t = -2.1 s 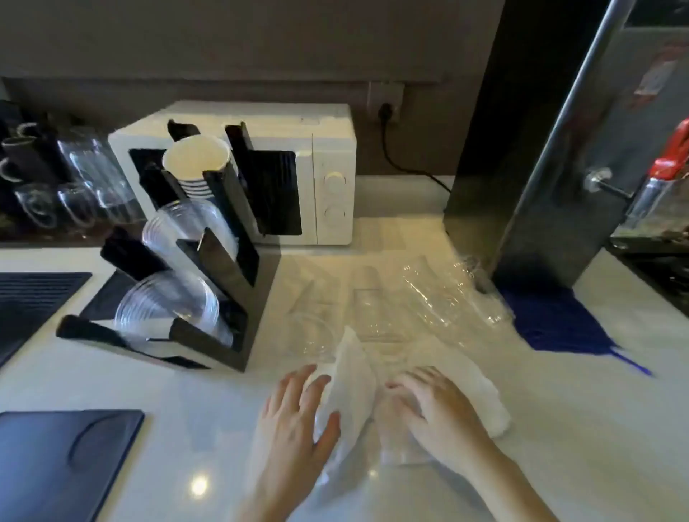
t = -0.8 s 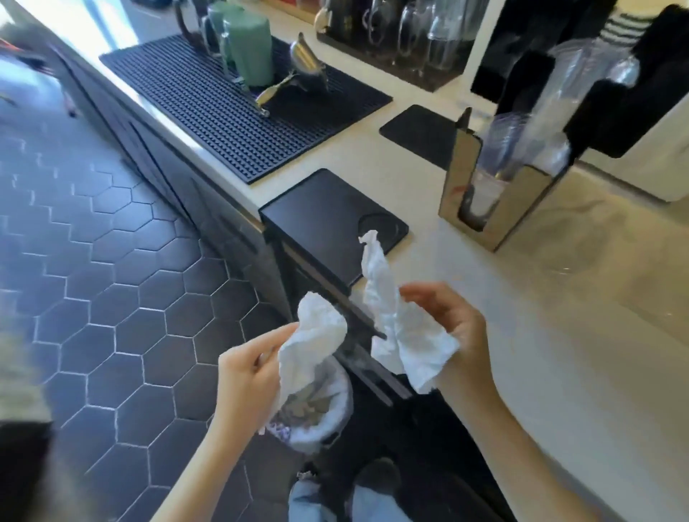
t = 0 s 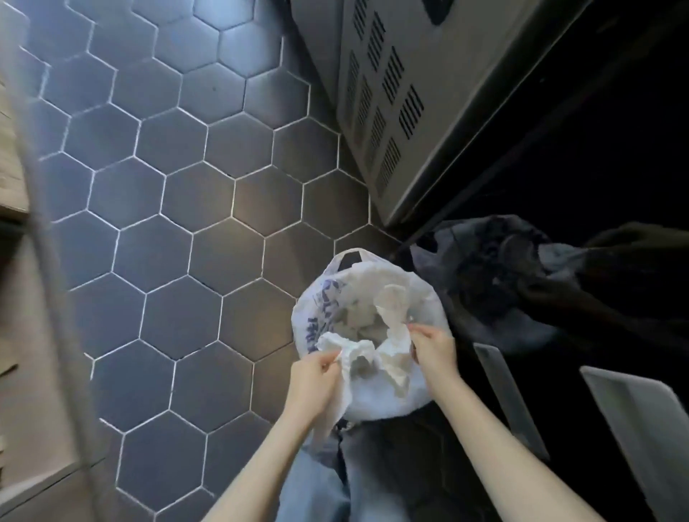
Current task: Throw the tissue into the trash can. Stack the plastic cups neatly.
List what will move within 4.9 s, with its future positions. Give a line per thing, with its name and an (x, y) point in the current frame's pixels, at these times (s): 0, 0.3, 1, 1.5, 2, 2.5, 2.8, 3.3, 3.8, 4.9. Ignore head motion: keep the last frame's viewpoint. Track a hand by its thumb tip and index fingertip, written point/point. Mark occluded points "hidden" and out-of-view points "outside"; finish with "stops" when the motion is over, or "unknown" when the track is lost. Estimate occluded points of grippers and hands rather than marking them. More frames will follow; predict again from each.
white tissue: (342, 371) (362, 360) (365, 371) (365, 371) hidden hidden hidden hidden hidden hidden
white tissue: (394, 336) (369, 318) hidden hidden hidden hidden hidden hidden hidden hidden
left hand: (337, 358)/(351, 364) (356, 338)/(355, 351) (388, 319)/(386, 331) unknown
right hand: (407, 333)/(397, 329) (370, 335)/(365, 328) (412, 325)/(406, 337) unknown

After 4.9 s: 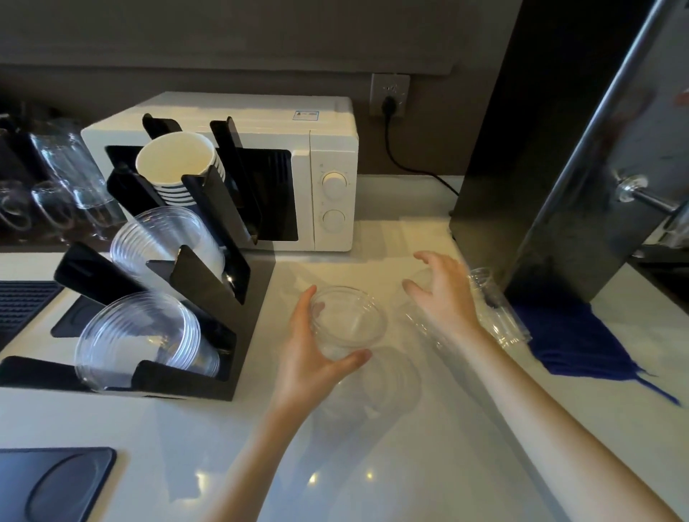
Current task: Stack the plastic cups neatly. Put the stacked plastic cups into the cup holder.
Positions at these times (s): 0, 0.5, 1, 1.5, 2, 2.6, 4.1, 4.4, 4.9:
clear plastic cup: (347, 332) (360, 321) (381, 314) (413, 318) (413, 318) (414, 321) outside (36, 303) (96, 336)
clear plastic cup: (348, 321) (362, 311) (383, 306) (415, 310) (415, 312) (417, 314) outside (31, 298) (93, 332)
clear plastic cup: (428, 307) (425, 257) (390, 280) (418, 303) (419, 304) (419, 306) outside (26, 292) (95, 328)
clear plastic cup: (497, 309) (497, 309) (497, 309) (480, 296) (486, 239) (423, 284) outside (37, 284) (97, 323)
left hand: (372, 354)/(317, 282) (387, 340)/(337, 270) (416, 331)/(379, 269) (439, 341)/(390, 271) (437, 346)/(391, 272) (444, 343)/(394, 273) (30, 340)/outside (62, 380)/outside (116, 386)/(52, 265)
right hand: (402, 280)/(414, 257) (402, 253)/(444, 208) (385, 296)/(419, 244) (471, 293)/(471, 285) (472, 259)/(520, 207) (428, 310)/(466, 255) (44, 203)/(42, 155) (106, 296)/(86, 251) (139, 326)/(146, 300)

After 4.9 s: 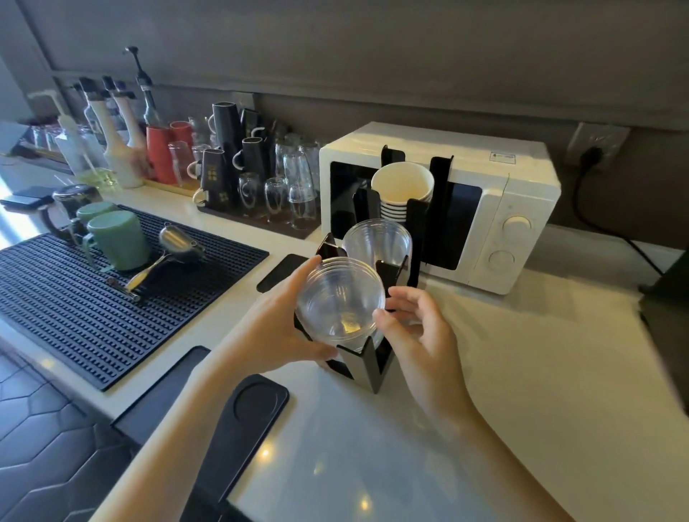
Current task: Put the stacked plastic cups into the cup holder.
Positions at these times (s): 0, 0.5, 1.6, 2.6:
left hand: (339, 349)/(324, 249) (288, 279)/(310, 304) (292, 290)/(321, 304) (288, 294)/(314, 307)
right hand: (373, 311)/(380, 293) (416, 325)/(386, 328) (401, 329)/(372, 335) (402, 333)/(378, 332)

